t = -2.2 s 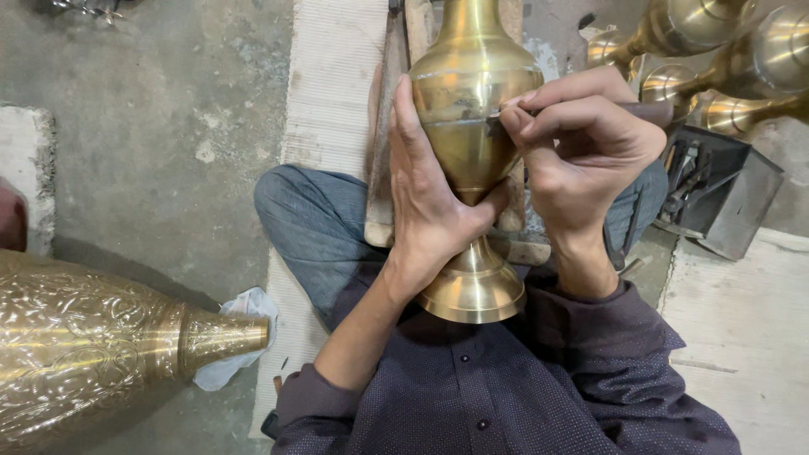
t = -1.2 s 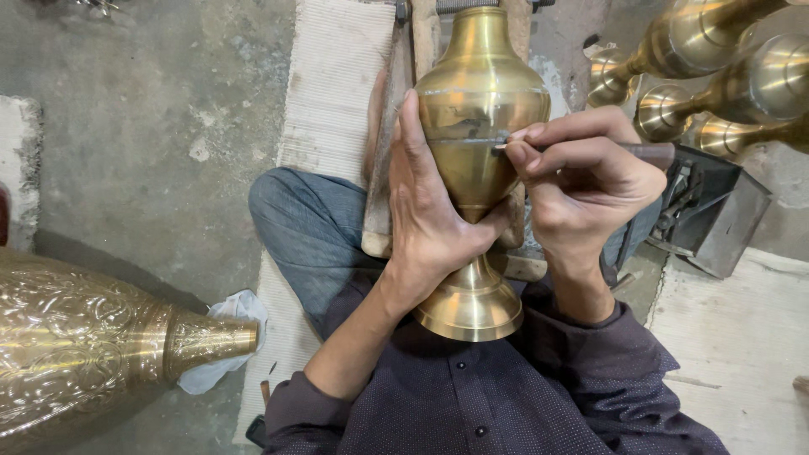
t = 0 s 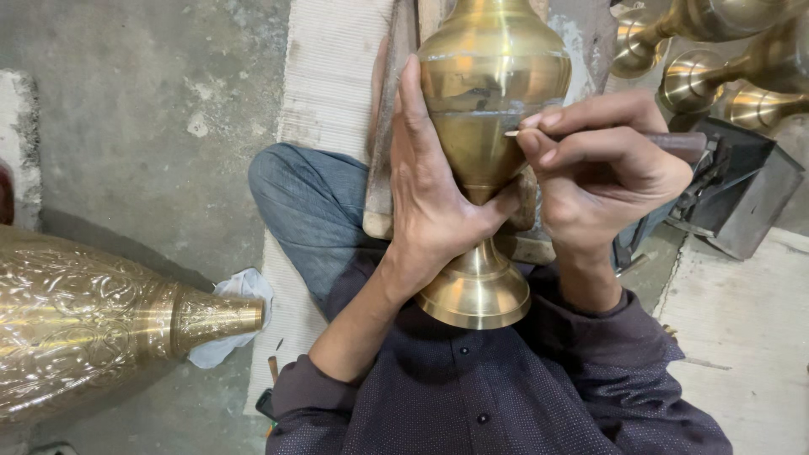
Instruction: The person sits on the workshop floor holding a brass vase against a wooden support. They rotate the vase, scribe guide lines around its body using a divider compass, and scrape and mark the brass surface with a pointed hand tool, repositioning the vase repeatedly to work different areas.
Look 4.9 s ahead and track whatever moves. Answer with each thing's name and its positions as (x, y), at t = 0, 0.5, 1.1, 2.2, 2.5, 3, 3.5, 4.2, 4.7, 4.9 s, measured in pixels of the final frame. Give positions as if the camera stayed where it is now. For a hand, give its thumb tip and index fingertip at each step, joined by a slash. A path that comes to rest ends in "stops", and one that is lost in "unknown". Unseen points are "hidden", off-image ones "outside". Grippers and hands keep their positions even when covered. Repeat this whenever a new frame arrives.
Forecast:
plain brass vase without flared top: (487, 136) (485, 138) (484, 140) (484, 139) (484, 139) (485, 138) (484, 138) (482, 134) (482, 188) (477, 195)
pointed scribing tool with dark handle: (609, 140) (609, 143) (607, 150) (607, 158) (603, 159) (598, 166) (597, 168) (617, 198) (637, 258) (584, 281)
left hand: (521, 183)/(399, 68) (521, 185)/(396, 70) (519, 186)/(394, 69) (522, 187)/(396, 70) (522, 184)/(397, 69) (520, 187)/(397, 70) (519, 185)/(396, 69) (514, 181)/(399, 61) (498, 218)/(423, 132) (498, 223)/(420, 148)
right hand: (525, 127)/(548, 153) (517, 137)/(543, 165) (516, 140)/(542, 170) (511, 151)/(539, 182) (511, 155)/(537, 185) (511, 159)/(536, 188) (508, 167)/(531, 194) (509, 169)/(531, 192) (564, 243)/(569, 232) (548, 284)/(546, 274)

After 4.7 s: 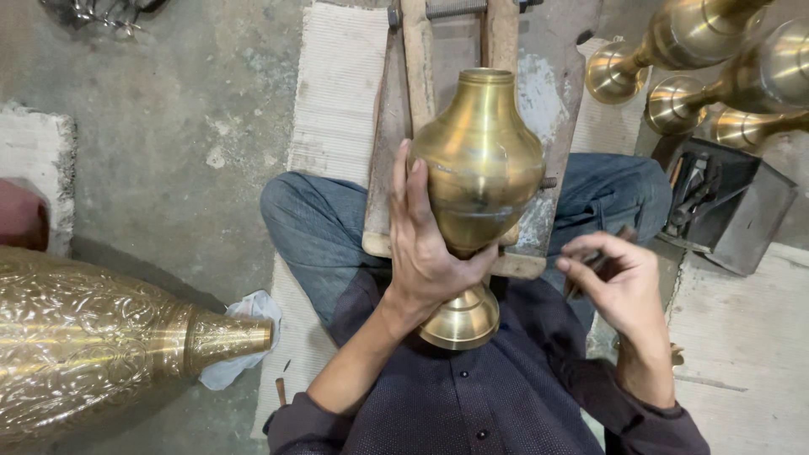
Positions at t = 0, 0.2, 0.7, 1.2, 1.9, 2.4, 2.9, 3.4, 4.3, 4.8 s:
plain brass vase without flared top: (474, 209) (469, 215) (459, 216) (469, 216) (477, 220) (485, 227) (484, 229) (484, 231) (488, 227) (502, 225)
pointed scribing tool with dark handle: (599, 263) (573, 293) (541, 311) (542, 308) hidden hidden hidden hidden hidden hidden
black metal divider compass: (619, 220) (619, 220) (619, 220) (622, 239) (664, 228) hidden hidden hidden hidden outside
left hand: (493, 236)/(415, 159) (493, 241)/(413, 173) (492, 257)/(407, 171) (500, 245)/(429, 167) (524, 240)/(486, 195) (524, 254)/(535, 219) (530, 258)/(541, 231) (529, 261)/(542, 232) (553, 269)/(445, 238) (590, 276)/(435, 215)
right hand: (562, 261)/(566, 250) (552, 304)/(549, 293) (525, 326)/(527, 308) (597, 264)/(614, 250) (625, 274)/(644, 208) (639, 235)/(633, 135) (643, 257)/(603, 163) (643, 258)/(602, 166) (647, 210)/(538, 179) (632, 184)/(540, 186)

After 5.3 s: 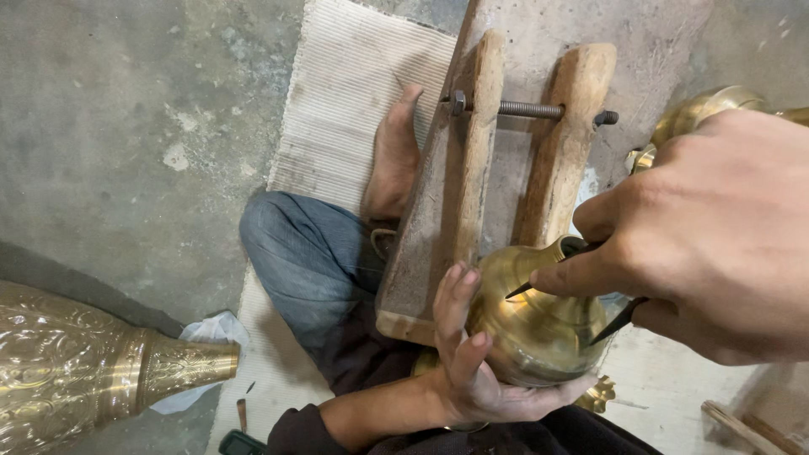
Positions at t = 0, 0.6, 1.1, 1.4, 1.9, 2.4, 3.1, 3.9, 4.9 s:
plain brass vase without flared top: (531, 326) (534, 329) (535, 329) (535, 329) (534, 331) (510, 320) (482, 303) (510, 325) (509, 326)
black metal divider compass: (599, 288) (598, 297) (602, 297) (600, 298) (604, 305) (594, 311) (563, 301) (621, 326) (577, 190)
left hand: (594, 370)/(481, 337) (593, 372)/(486, 341) (592, 376)/(489, 336) (593, 377)/(491, 336) (591, 384)/(495, 335) (559, 353)/(474, 296) (516, 332)/(453, 253) (520, 332)/(519, 262) (540, 281)/(558, 228)
right hand: (660, 322)/(557, 293) (651, 319)/(556, 296) (657, 329)/(559, 295) (648, 311)/(556, 300) (659, 326)/(564, 289) (630, 337)/(592, 278) (637, 304)/(568, 269) (650, 326)/(613, 306) (588, 293)/(603, 242)

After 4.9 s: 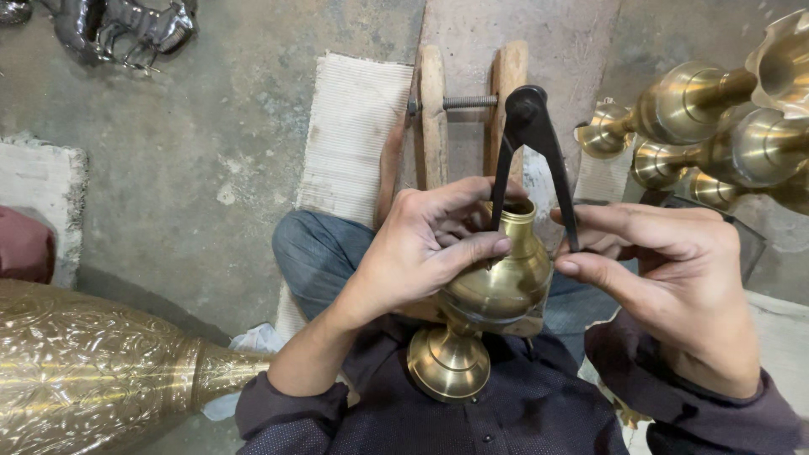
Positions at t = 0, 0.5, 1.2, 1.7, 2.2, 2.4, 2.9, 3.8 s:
black metal divider compass: (532, 164) (536, 170) (538, 189) (512, 212) (499, 217) (495, 216) (494, 221) (508, 230)
left hand: (508, 245)/(520, 199) (510, 248)/(523, 206) (501, 263)/(508, 220) (473, 270)/(490, 232) (462, 275)/(484, 235) (461, 276)/(481, 236) (459, 279)/(480, 239) (470, 281)/(491, 241)
right hand: (566, 260)/(570, 210) (571, 264)/(566, 216) (567, 263)/(556, 221) (525, 257)/(520, 224) (508, 261)/(506, 227) (507, 264)/(504, 243) (502, 265)/(503, 242) (512, 273)/(513, 251)

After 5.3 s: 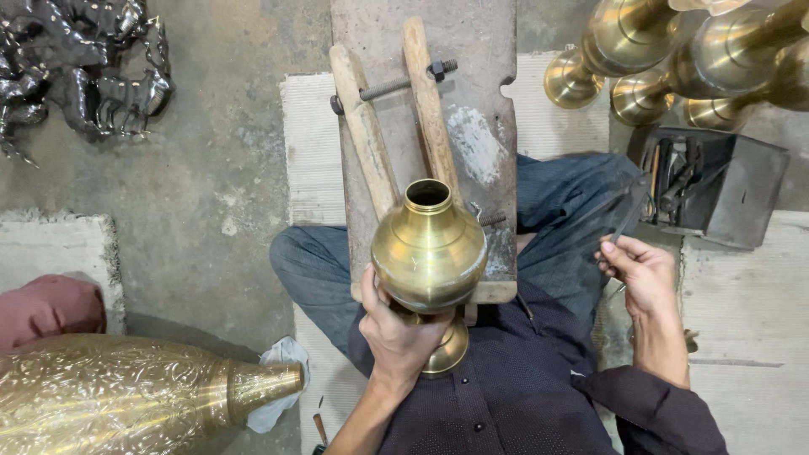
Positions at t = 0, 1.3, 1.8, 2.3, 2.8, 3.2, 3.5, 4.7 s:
plain brass vase without flared top: (430, 272) (447, 260) (457, 252) (457, 246) (457, 243) (460, 251) (463, 257) (460, 260)
pointed scribing tool with dark handle: (527, 313) (527, 313) (527, 313) (559, 276) (462, 253) (369, 228) (353, 203) (369, 195)
left hand: (454, 300)/(369, 264) (465, 299)/(382, 251) (469, 295)/(389, 242) (472, 286)/(389, 232) (471, 283)/(385, 226) (472, 296)/(390, 234) (476, 306)/(390, 246) (474, 307)/(387, 246)
right hand: (605, 242)/(603, 236) (544, 294)/(570, 282) (547, 291)/(554, 274) (564, 274)/(574, 273) (520, 208)/(529, 164) (472, 213)/(485, 163) (476, 222)/(483, 198) (477, 223)/(484, 228)

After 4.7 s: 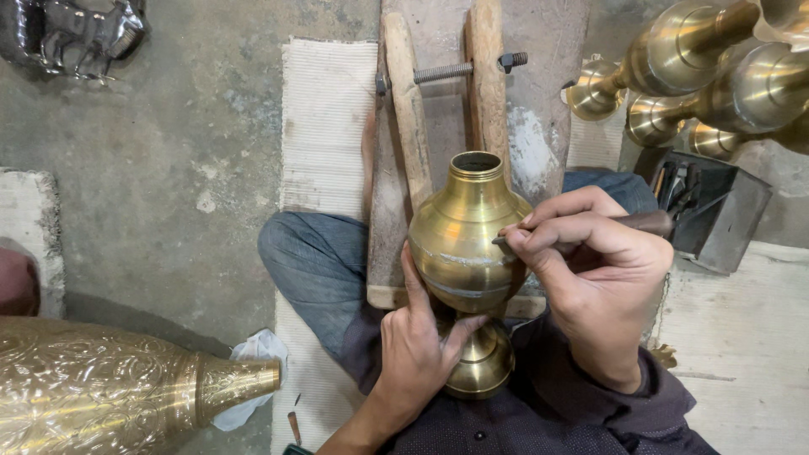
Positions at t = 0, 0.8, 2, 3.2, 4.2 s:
plain brass vase without flared top: (473, 265) (472, 259) (470, 242) (468, 226) (454, 194)
pointed scribing tool with dark handle: (584, 231) (585, 240) (585, 248) (585, 272) (570, 177)
left hand: (481, 314)/(396, 244) (478, 306)/(394, 236) (478, 288)/(394, 217) (475, 274)/(387, 202) (471, 246)/(374, 165)
right hand: (515, 234)/(525, 241) (510, 233)/(524, 248) (512, 218)/(526, 237) (511, 215)/(529, 240) (499, 133)/(515, 156)

